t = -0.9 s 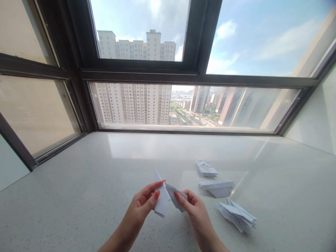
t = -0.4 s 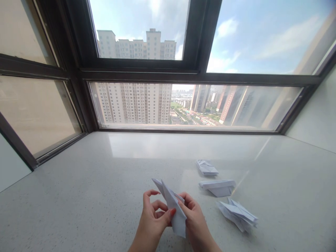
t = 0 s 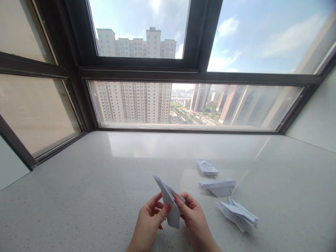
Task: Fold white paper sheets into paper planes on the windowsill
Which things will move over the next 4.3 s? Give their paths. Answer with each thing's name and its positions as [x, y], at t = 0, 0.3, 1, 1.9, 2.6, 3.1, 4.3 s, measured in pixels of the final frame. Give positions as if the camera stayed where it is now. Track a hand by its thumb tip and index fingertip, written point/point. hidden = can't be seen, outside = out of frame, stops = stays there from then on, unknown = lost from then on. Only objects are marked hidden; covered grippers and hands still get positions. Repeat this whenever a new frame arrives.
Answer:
left hand: [170, 205]/[166, 193] [170, 203]/[165, 192] [173, 206]/[170, 198] [171, 205]/[170, 199] [171, 204]/[169, 200] [159, 195]/[163, 184] [154, 188]/[160, 185]
right hand: [175, 196]/[174, 205] [174, 199]/[175, 205] [170, 204]/[172, 208] [172, 201]/[170, 207] [173, 201]/[175, 209] [171, 203]/[172, 211] [172, 201]/[176, 210]

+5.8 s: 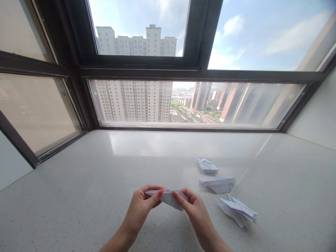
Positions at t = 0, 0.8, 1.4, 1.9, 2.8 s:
left hand: [164, 193]/[165, 191] [163, 192]/[169, 199] [164, 192]/[169, 198] [162, 191]/[169, 200] [163, 190]/[169, 201]

